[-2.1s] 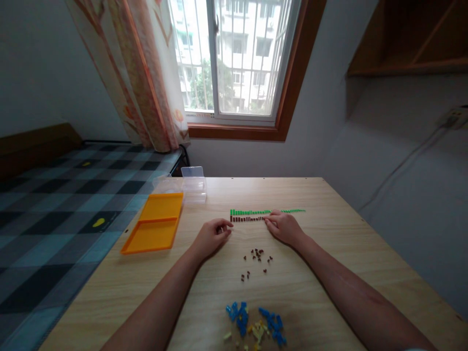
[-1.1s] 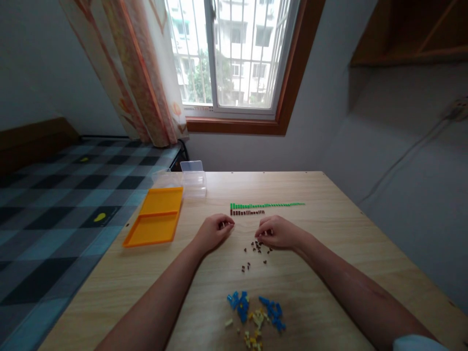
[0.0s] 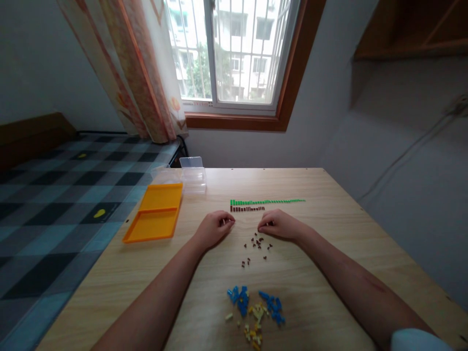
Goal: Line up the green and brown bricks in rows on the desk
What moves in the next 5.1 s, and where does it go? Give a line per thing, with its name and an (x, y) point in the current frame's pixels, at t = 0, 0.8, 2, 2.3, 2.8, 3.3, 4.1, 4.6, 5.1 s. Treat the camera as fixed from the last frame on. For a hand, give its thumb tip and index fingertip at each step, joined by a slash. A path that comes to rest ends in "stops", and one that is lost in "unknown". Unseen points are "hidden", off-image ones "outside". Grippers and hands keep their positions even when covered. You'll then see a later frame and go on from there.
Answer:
small brown brick: (261, 239) (260, 238) (262, 228) (262, 229) (262, 229) (268, 212) (267, 209) stops
right hand: (260, 230)/(258, 232) (262, 240)/(260, 242) (267, 227)/(263, 228) (266, 230)/(264, 231) (266, 230)/(264, 231) (271, 215)/(269, 216) (269, 209)/(267, 210) (267, 212)/(265, 212) (257, 233)/(255, 234)

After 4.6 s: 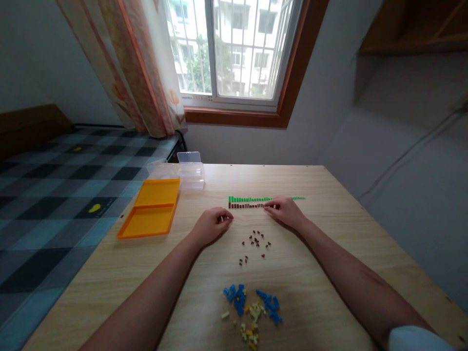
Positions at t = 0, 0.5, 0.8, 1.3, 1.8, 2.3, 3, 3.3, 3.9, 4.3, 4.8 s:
small brown brick: (254, 231) (254, 231) (256, 221) (257, 222) (270, 206) stops
small brown brick: (258, 232) (258, 232) (258, 232) (258, 232) (258, 232) (258, 232) (258, 232) (258, 232) (257, 231) (258, 229) (273, 202)
right hand: (265, 209)/(264, 210) (255, 231)/(253, 232) (258, 219)/(255, 221) (260, 222)/(258, 224) (273, 206)/(271, 207) (270, 206)/(269, 206) (270, 206)/(268, 206) (269, 209)/(267, 209) (261, 231)/(259, 233) (262, 230)/(259, 232) (275, 203)/(274, 205)

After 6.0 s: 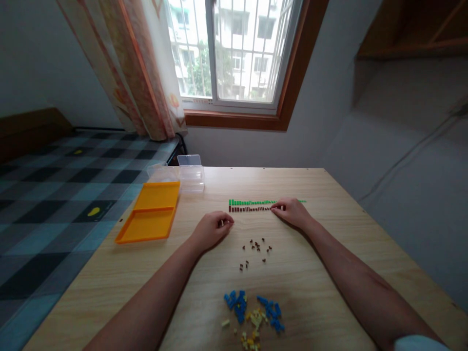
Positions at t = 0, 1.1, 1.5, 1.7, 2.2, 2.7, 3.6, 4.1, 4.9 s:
small brown brick: (263, 240) (263, 240) (263, 240) (263, 239) (266, 240) (269, 240) (275, 207) stops
right hand: (274, 209)/(272, 210) (270, 222)/(268, 223) (267, 239)/(261, 241) (265, 240)/(261, 242) (272, 241)/(270, 242) (274, 240)/(272, 241) (276, 211)/(274, 212) stops

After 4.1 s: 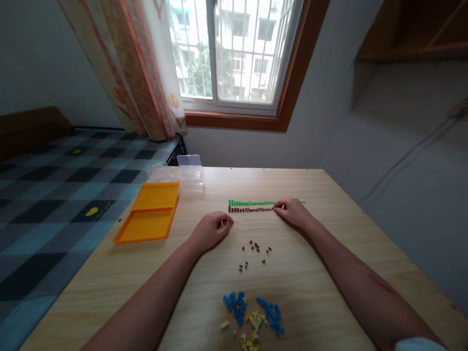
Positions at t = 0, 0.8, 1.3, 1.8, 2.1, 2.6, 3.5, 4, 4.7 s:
small brown brick: (256, 245) (256, 245) (256, 245) (254, 244) (254, 244) (253, 243) (254, 235) (255, 232) (277, 207)
left hand: (229, 224)/(232, 227) (229, 225)/(232, 227) (245, 241)/(252, 242) (245, 241)/(250, 242) (243, 238)/(247, 240) (245, 236)/(247, 239) (243, 239)/(245, 240) stops
right hand: (276, 209)/(273, 211) (275, 210)/(274, 210) (263, 241)/(259, 243) (260, 243)/(253, 247) (259, 243)/(254, 248) (259, 245)/(253, 247) (258, 236)/(255, 236) (260, 232)/(256, 232) (279, 209)/(277, 211)

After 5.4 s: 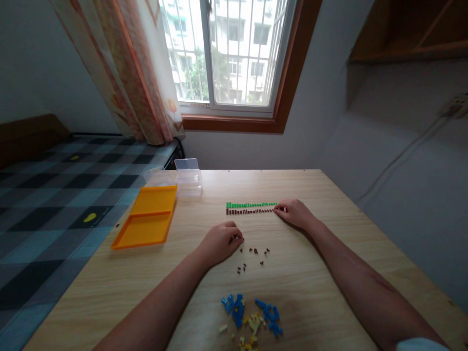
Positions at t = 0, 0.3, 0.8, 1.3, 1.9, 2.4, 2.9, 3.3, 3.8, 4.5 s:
small brown brick: (243, 240) (243, 240) (244, 238) (257, 222) (278, 208) stops
right hand: (276, 210)/(275, 212) (276, 210)/(275, 212) (252, 237)/(248, 237) (260, 222)/(259, 224) (279, 209)/(277, 210) stops

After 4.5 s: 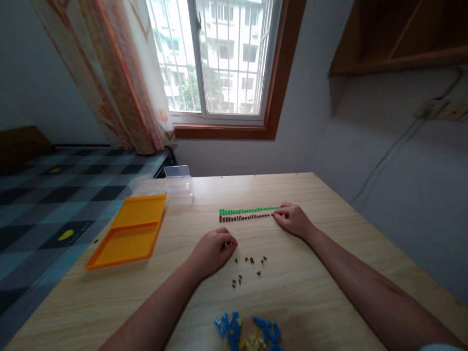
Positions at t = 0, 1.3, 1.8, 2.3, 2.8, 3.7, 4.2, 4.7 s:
small brown brick: (252, 259) (252, 259) (252, 259) (257, 250) (266, 238) (275, 213) stops
small brown brick: (236, 260) (236, 260) (237, 260) (238, 253) stops
left hand: (231, 247)/(236, 251) (233, 248)/(237, 252) (236, 265)/(240, 260) (235, 253)/(239, 256) stops
right hand: (275, 215)/(273, 218) (275, 215)/(271, 216) (260, 252)/(252, 256) (265, 252)/(257, 256) (274, 230)/(268, 231) (278, 214)/(276, 215) (277, 214)/(274, 216) (275, 216)/(271, 217)

